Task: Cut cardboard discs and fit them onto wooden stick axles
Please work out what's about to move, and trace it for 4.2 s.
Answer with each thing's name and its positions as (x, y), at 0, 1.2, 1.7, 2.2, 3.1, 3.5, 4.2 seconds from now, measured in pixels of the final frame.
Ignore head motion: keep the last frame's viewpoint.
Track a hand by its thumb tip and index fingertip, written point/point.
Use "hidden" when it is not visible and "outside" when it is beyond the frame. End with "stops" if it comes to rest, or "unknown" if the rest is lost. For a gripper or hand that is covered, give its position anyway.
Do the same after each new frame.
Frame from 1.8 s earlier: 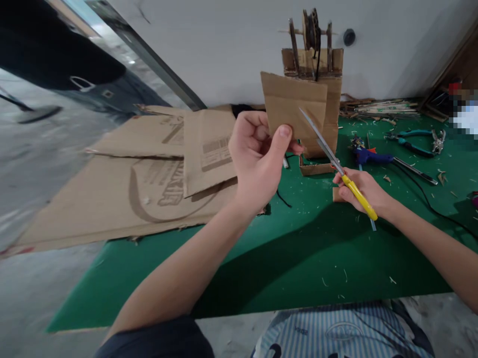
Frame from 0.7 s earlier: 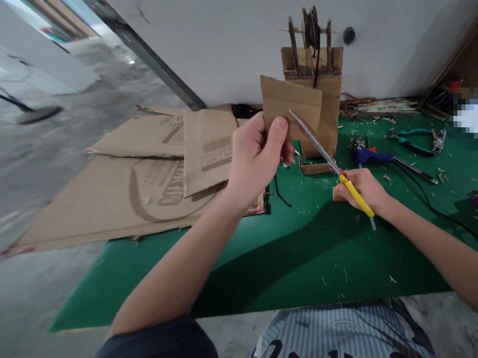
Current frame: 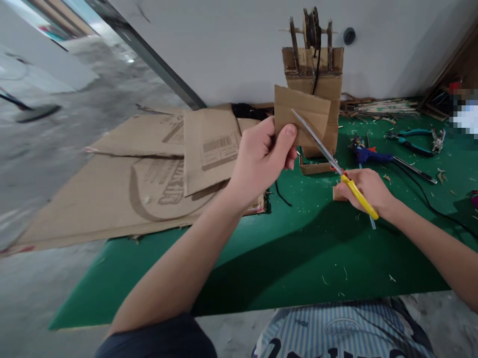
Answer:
cardboard piece for a disc: (302, 117) (312, 126) (315, 131) (316, 132) (321, 137) (311, 158) (291, 199)
long triangular cardboard offcut: hidden hidden hidden hidden hidden (306, 148) (267, 152)
left hand: (303, 123)/(287, 150) (308, 131)/(296, 153) (316, 136)/(301, 160) (312, 137)/(300, 161) (313, 144)/(300, 167) (319, 139)/(292, 166) (273, 151)/(254, 168)

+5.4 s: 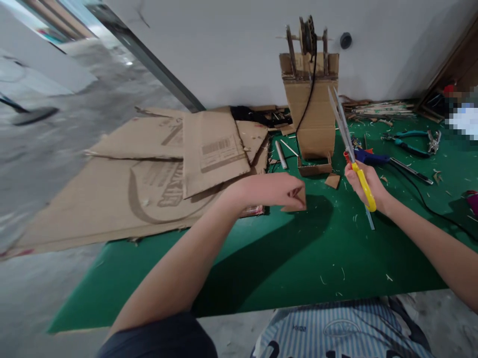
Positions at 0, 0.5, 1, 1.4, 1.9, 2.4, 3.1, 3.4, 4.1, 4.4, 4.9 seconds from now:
yellow-handled scissors: (353, 162) (349, 165) (345, 166) (342, 167) (342, 166) (344, 167) (345, 167) (353, 163) (345, 166) stops
cardboard piece for a disc: hidden (287, 117) (301, 106) (319, 128) (318, 129) (319, 134) (320, 134) (317, 129) (318, 128) (319, 126) (322, 130)
right hand: (341, 170)/(348, 177) (339, 176)/(337, 177) unknown

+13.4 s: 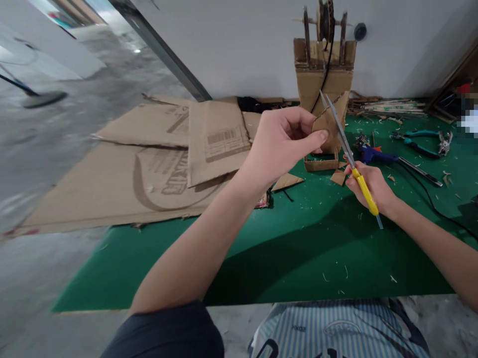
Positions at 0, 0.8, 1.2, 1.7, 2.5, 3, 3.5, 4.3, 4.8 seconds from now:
cardboard piece for a disc: (326, 126) (325, 125) (323, 123) (319, 117) (326, 127) (323, 124) (323, 118) (325, 127) (324, 127)
small triangular cardboard offcut: hidden (339, 103) (334, 175) (327, 278) stops
left hand: (327, 135)/(311, 140) (329, 127)/(312, 150) (328, 128)/(314, 146) (332, 118)/(319, 133) (337, 130)/(323, 141) (329, 128)/(318, 142) (329, 121)/(316, 134) (329, 124)/(326, 144) (334, 121)/(322, 144)
right hand: (339, 179)/(342, 186) (338, 175)/(349, 181) (346, 172)/(353, 185) (343, 178)/(344, 178) (341, 175)/(345, 182) (342, 174)/(361, 185) (342, 179)/(344, 176) (340, 177)/(347, 181) (339, 179)/(348, 179)

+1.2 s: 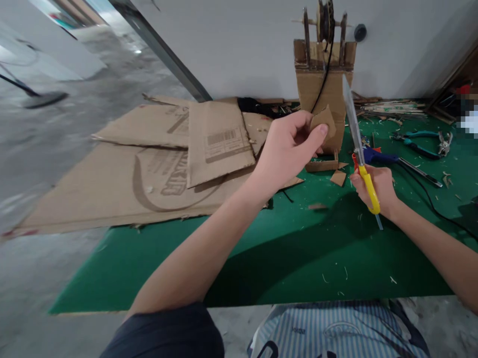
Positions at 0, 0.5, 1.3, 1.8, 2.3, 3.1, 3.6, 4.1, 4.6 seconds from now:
yellow-handled scissors: (361, 164) (356, 163) (354, 166) (355, 165) (355, 164) (353, 166) (352, 166) (352, 167) hidden
cardboard piece for a disc: (323, 124) (318, 118) (325, 128) (322, 125) (322, 119) (325, 129) (323, 128) (322, 132) (323, 136)
small triangular cardboard offcut: (334, 177) (327, 280) stops
left hand: (327, 130)/(313, 148) (332, 120)/(318, 135) (337, 131)/(323, 142) (329, 129)/(318, 144) (329, 123)/(316, 135) (329, 126)/(326, 145) (334, 123)/(322, 145) (331, 133)/(315, 149) (329, 137)/(315, 153)
right hand: (346, 173)/(352, 186) (343, 179)/(344, 179) (341, 176)/(345, 183) (342, 176)/(361, 186) (341, 180)/(344, 177) (339, 178)/(347, 182) stops

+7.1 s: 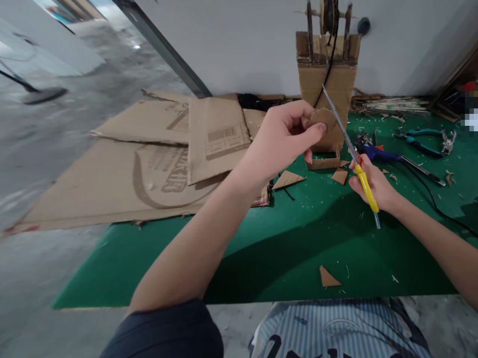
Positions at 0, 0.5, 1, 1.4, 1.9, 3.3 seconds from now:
left hand: (325, 127)/(307, 136) (329, 132)/(311, 141) stops

